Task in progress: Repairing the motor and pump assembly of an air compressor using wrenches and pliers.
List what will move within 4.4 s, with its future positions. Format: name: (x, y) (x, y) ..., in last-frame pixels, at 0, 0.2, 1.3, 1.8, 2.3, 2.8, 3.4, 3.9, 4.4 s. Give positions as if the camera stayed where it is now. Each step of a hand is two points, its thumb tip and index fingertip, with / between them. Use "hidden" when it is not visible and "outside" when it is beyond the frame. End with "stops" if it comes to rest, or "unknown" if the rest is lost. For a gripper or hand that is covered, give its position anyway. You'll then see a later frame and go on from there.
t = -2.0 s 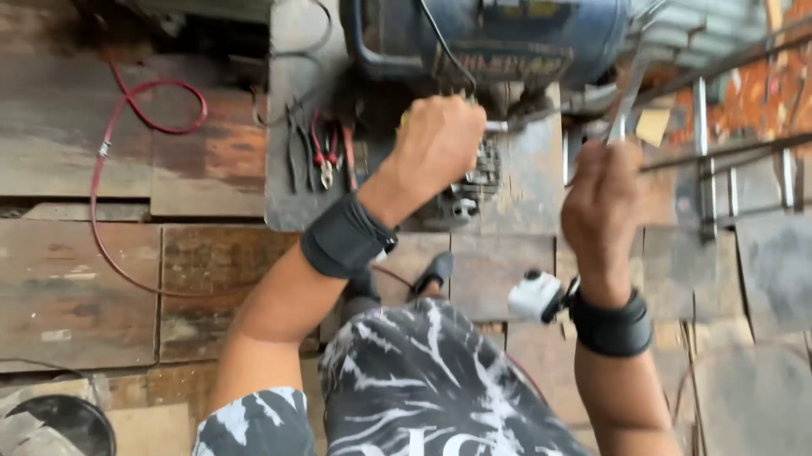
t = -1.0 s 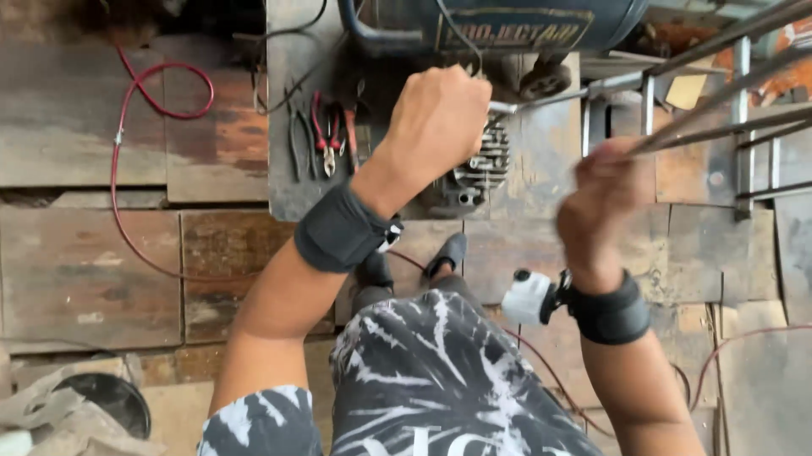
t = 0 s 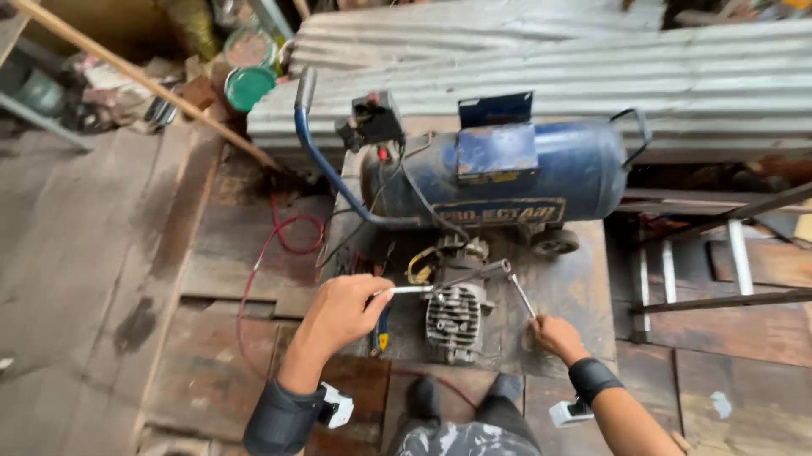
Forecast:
silver combination wrench: (521, 295) (525, 301) (511, 318) stops
Y-shaped socket wrench: (438, 288) (445, 282) (390, 276) (437, 282) (432, 290) (420, 299) (397, 290) (422, 295) (437, 298)
left hand: (388, 292)/(388, 287) (400, 285)/(399, 281) (357, 284)/(356, 289) (444, 339)/(429, 304) (391, 299)/(381, 295) (391, 301)/(374, 311) (397, 330)/(396, 306) (450, 354)/(438, 338) (388, 277)/(392, 256)
right hand: (529, 317)/(536, 326) (529, 316)/(539, 318) (453, 221)/(471, 236) (423, 203)/(439, 208) (454, 238)/(479, 248) (477, 254)/(491, 267) (471, 231)/(481, 227) (436, 306)/(432, 317) (449, 319)/(442, 327)

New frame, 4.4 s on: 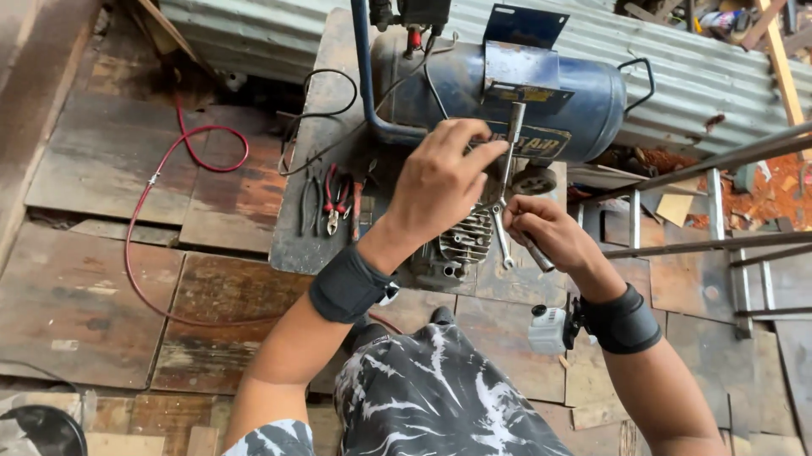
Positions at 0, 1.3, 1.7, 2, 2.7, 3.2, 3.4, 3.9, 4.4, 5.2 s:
Y-shaped socket wrench: (502, 200) (495, 176) (511, 201) (504, 207) (491, 199) (497, 205) (492, 199) (500, 186) (522, 192) (507, 181)
left hand: (482, 170)/(494, 145) (468, 135)/(449, 148) (495, 203)/(480, 217) (486, 226)/(477, 217) (505, 264)/(513, 241) (518, 177)/(513, 149) (511, 169)/(487, 155) (506, 150)/(482, 148) (507, 144)/(489, 153) (489, 210)/(485, 210)
right hand: (515, 221)/(507, 229) (528, 149)/(533, 154) (528, 139)/(526, 135) (552, 145)/(570, 124) (507, 228)/(489, 216) (510, 235)/(506, 236) (522, 232)/(506, 230) (535, 254)/(530, 206) (531, 189)/(557, 194) (549, 74)/(560, 85)

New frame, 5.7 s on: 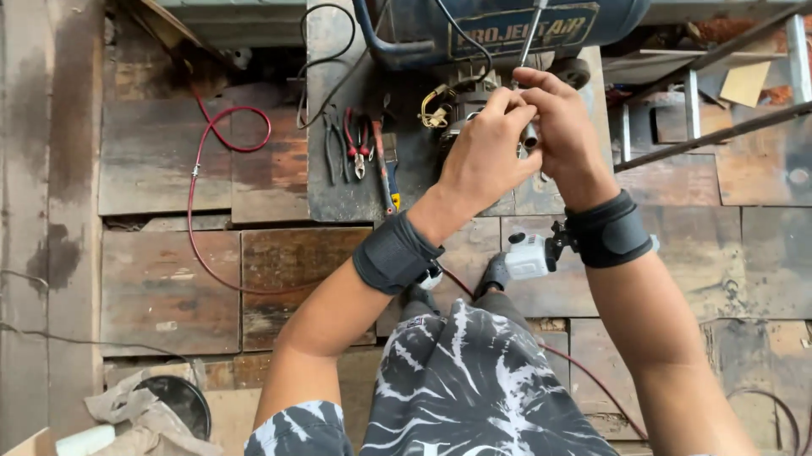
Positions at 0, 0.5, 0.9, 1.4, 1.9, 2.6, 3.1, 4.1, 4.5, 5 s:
Y-shaped socket wrench: (521, 79) (502, 79) (469, 101) (483, 95) (498, 96) (529, 99) (517, 126) (501, 115) (502, 101) (508, 96)
left hand: (531, 148)/(527, 122) (459, 41)/(487, 3) (452, 41)/(441, 47) (448, 57)/(440, 68) (458, 123)/(451, 135) (515, 142)/(510, 132) (494, 95)/(530, 43) (500, 91)/(475, 89) (491, 82)/(469, 93) (482, 81)/(462, 97)
right hand: (522, 95)/(513, 74) (505, 83)/(503, 69) (487, 114)/(471, 96) (500, 97)/(522, 98) (473, 14)/(498, 13) (526, 69)/(519, 59) (508, 134)/(513, 146) (523, 129)/(536, 135) (510, 118)/(543, 127) (510, 110)/(542, 114)

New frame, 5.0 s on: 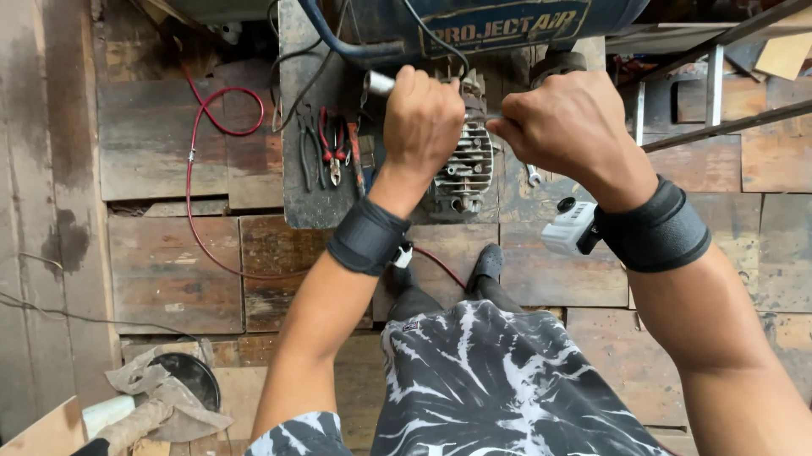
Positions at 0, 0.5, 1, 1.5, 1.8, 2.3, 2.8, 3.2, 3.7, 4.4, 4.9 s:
Y-shaped socket wrench: (475, 119) (489, 120) (505, 109) (615, 134) (607, 162) (601, 152) (586, 146) stops
red-handled claw hammer: (355, 155) (355, 155) (355, 155) (355, 155) (355, 155) (355, 155) (355, 155) (355, 155) (354, 166) (363, 168) (393, 180)
left hand: (460, 82)/(438, 100) (455, 99)/(448, 122) (468, 115)/(466, 121) outside outside (716, 264)/(798, 279) (343, 172)/(337, 168) (350, 149)/(352, 150) (366, 165)/(360, 162) (376, 169)/(370, 170) (380, 168)/(377, 171)
right hand: (487, 120)/(525, 124) (507, 117)/(530, 93) (511, 96)/(539, 46) (634, 143)/(645, 143) (602, 178)/(600, 193) (573, 177)/(578, 174) (564, 186)/(575, 171) (597, 267)/(602, 262) (589, 357)/(587, 359) (574, 322)/(576, 324) (594, 344)/(594, 346)

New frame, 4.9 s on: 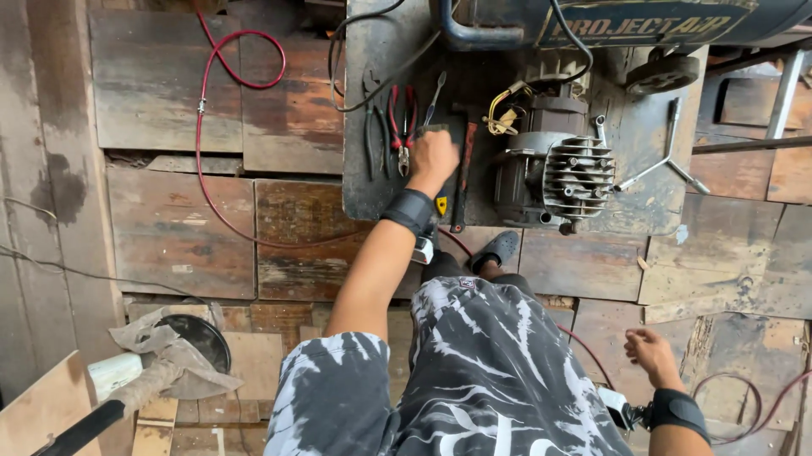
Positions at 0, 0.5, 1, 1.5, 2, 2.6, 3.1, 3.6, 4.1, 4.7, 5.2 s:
dark-handled pliers: (374, 127) (374, 127) (374, 127) (379, 105) (365, 133) (491, 192) (802, 98) outside (790, 131) (745, 137) (734, 138)
left hand: (451, 146)/(444, 148) (422, 152)/(408, 150) (381, 148)/(355, 134) (389, 149)/(362, 123) (374, 175)/(345, 156) (483, 267)/(464, 225) (806, 163)/outside (611, 140)/(602, 116) (656, 133)/(682, 97) (677, 134)/(712, 92) (669, 136)/(696, 95)
right hand: (627, 333)/(624, 333) (633, 322)/(629, 323) (649, 297)/(645, 296) (662, 274)/(659, 270) (702, 163)/(698, 156) (712, 139)/(713, 123) (752, 121)/outside outside outside/(810, 113) outside/(770, 111) outside/(748, 112)

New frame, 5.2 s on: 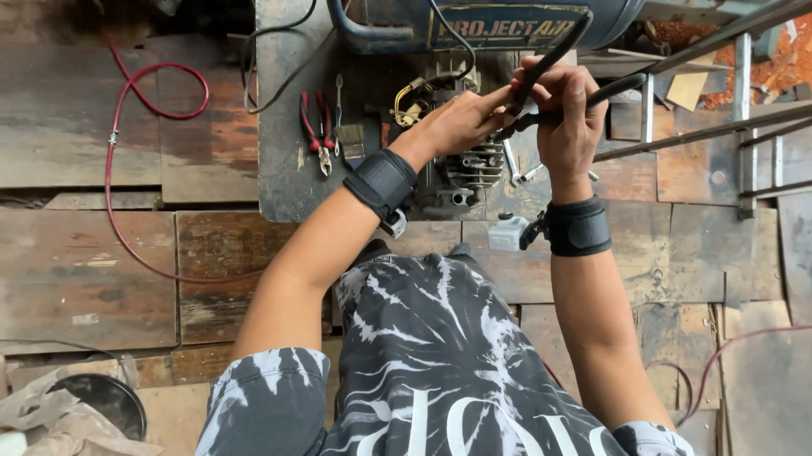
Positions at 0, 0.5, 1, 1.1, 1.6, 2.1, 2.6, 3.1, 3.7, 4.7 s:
dark-handled pliers: (539, 101) (541, 106) (542, 97) (546, 97) (543, 79) (548, 76) (551, 101) (539, 97) (541, 106) (545, 111)
left hand: (512, 120)/(525, 85) (502, 123)/(512, 88) (504, 123)/(517, 81) (504, 123)/(515, 81) (509, 121)/(503, 94) (519, 133)/(518, 106) (519, 142)/(523, 109) (520, 137)/(516, 107) (527, 137)/(522, 122) (532, 148)/(524, 99)
right hand: (584, 76)/(542, 79) (577, 83)/(534, 87) (593, 58)/(558, 91) (590, 58)/(559, 96) (571, 34)/(534, 67) (554, 44)/(550, 64) (540, 71)/(608, 28) (567, 81)/(547, 1) (577, 85)/(565, 34) (560, 108)/(593, 21)

